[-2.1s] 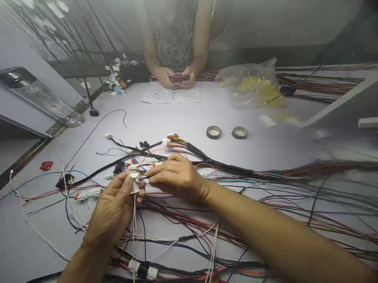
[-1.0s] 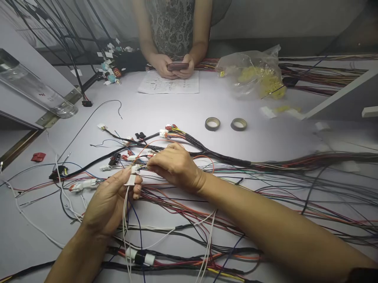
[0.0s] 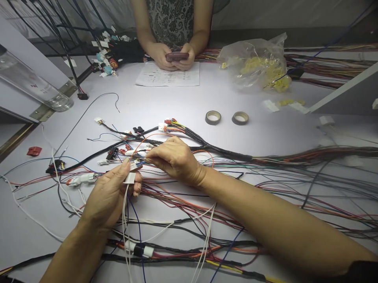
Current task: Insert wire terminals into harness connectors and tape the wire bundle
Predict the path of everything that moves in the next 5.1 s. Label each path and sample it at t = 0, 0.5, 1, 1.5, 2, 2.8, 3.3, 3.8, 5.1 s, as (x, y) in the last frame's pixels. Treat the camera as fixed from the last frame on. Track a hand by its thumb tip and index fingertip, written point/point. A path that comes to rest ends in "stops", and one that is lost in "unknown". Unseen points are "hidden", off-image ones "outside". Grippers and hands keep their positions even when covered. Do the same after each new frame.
left hand: (136, 162)/(138, 167) (130, 161)/(138, 164) (134, 166)/(140, 168) (138, 165)/(140, 164) (136, 167)/(141, 169) (135, 175)/(140, 174) (138, 166)/(142, 169) (135, 163)/(137, 160) (131, 163)/(131, 153)

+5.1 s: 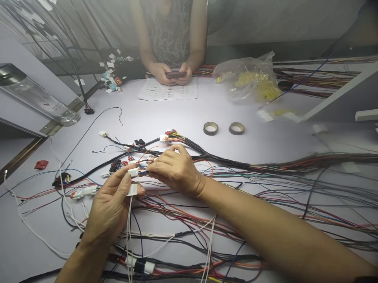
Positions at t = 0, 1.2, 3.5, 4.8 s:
white connector with looped white wires: (133, 176) (116, 186) (41, 268) (49, 258)
blue harness wire: (145, 171) (124, 191) hidden hidden
left hand: (134, 175)/(134, 165) (113, 179)/(114, 175) (43, 264)/(33, 267) (48, 258)/(36, 259)
right hand: (147, 173)/(148, 170) (130, 196)/(119, 181) unknown

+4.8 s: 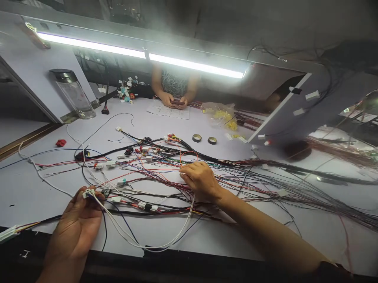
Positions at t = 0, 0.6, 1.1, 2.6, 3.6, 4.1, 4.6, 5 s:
white connector with looped white wires: (89, 193) (89, 193) (89, 194) (150, 174) (156, 175) (166, 177) stops
blue harness wire: hidden hidden hidden hidden (196, 173) (191, 172) (185, 174) (187, 177)
left hand: (87, 193)/(83, 190) (85, 196)/(84, 190) (85, 196)/(83, 191) (147, 172)/(145, 169) (154, 173)/(154, 170) (163, 175)/(164, 171) (167, 176)/(165, 173) (166, 175)/(165, 172)
right hand: (182, 175)/(180, 173) (168, 159)/(170, 164) (170, 159)/(169, 159) (169, 160)/(170, 162) (201, 175)/(200, 175) (194, 173)/(193, 173) (187, 171)/(190, 173) (190, 177)/(190, 179)

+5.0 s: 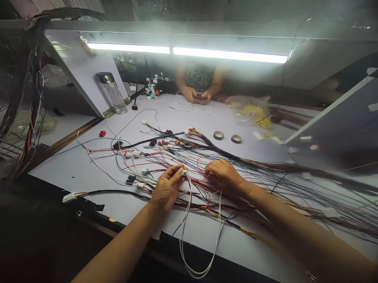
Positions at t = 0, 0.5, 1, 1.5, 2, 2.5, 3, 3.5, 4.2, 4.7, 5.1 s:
white connector with looped white wires: (185, 171) (184, 171) (179, 169) (178, 168) (177, 167) (185, 163) (194, 158) (211, 158) (177, 147) (177, 147) (180, 144)
blue harness wire: (204, 175) (207, 183) (215, 177) (217, 178) (217, 174) (220, 171) (221, 171) (219, 164) (224, 159) (308, 117) (317, 113)
left hand: (183, 170)/(182, 167) (181, 168)/(180, 166) (177, 167)/(176, 163) (176, 167)/(175, 162) (175, 166)/(175, 162) (182, 161)/(183, 156) (191, 157)/(191, 153) (209, 156)/(208, 151) (176, 149)/(176, 145) (176, 147)/(175, 145) (176, 144)/(174, 140)
right hand: (207, 175)/(207, 177) (209, 188)/(208, 188) (218, 175)/(216, 175) (220, 179)/(219, 177) (222, 175)/(221, 178) (220, 172)/(220, 170) (217, 172)/(221, 168) (218, 162)/(217, 165) (222, 160)/(224, 167) (332, 114)/(304, 128) (360, 110)/(329, 106)

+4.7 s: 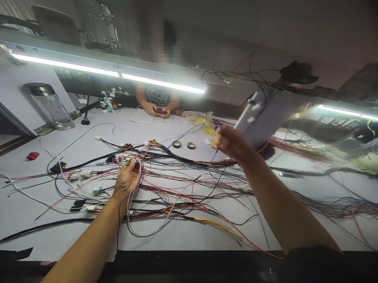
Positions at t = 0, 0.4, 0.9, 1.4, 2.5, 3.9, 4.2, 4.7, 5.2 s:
white connector with looped white wires: (136, 160) (138, 157) (109, 151) (94, 159) hidden (109, 210) (100, 208) (109, 213) (122, 214)
blue harness wire: (210, 130) (214, 127) (228, 137) (220, 115) (194, 180) (143, 217) (143, 217) (143, 217) hidden
thin black wire: hidden hidden hidden hidden hidden hidden hidden (66, 185) (79, 179)
left hand: (135, 161)/(133, 159) (134, 157)/(131, 155) (107, 149)/(104, 148) (92, 161)/(92, 156) unknown
right hand: (221, 127)/(214, 136) (230, 125)/(222, 122) (239, 124)/(235, 130) (222, 109)/(223, 115) (196, 181)/(198, 184) (168, 162)/(170, 180) (140, 177)/(145, 183) (60, 192)/(64, 188) (77, 181)/(82, 190)

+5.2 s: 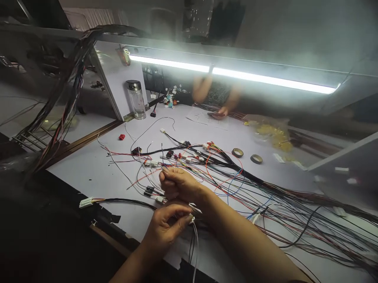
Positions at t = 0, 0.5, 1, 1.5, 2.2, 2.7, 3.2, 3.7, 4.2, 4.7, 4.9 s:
white connector with looped white wires: (192, 219) (192, 220) (191, 218) (190, 216) (208, 207) (193, 188) (176, 180) (175, 184) (178, 175) (185, 153) (185, 140)
blue harness wire: hidden hidden hidden hidden hidden hidden (193, 207) (205, 192) (219, 197) (225, 206) (226, 202)
thin black wire: (162, 169) (163, 170) (153, 173) (167, 162) (210, 151) (216, 145) hidden hidden hidden hidden hidden
left hand: (190, 218)/(192, 213) (189, 218)/(192, 213) (186, 216)/(188, 212) (187, 213)/(188, 209) (203, 206)/(206, 201) (191, 191)/(189, 185) (174, 178)/(172, 173) (170, 180)/(169, 175) (176, 172)/(173, 168) (185, 154)/(182, 151) (184, 140)/(180, 138)
right hand: (163, 172)/(163, 180) (165, 174)/(164, 183) (153, 175)/(151, 185) (166, 158)/(160, 167) (215, 145)/(205, 149) (224, 144)/(213, 141) (195, 210)/(193, 203) (206, 198)/(202, 202) (226, 205)/(222, 208) (232, 212)/(226, 219) (233, 202)/(228, 209)

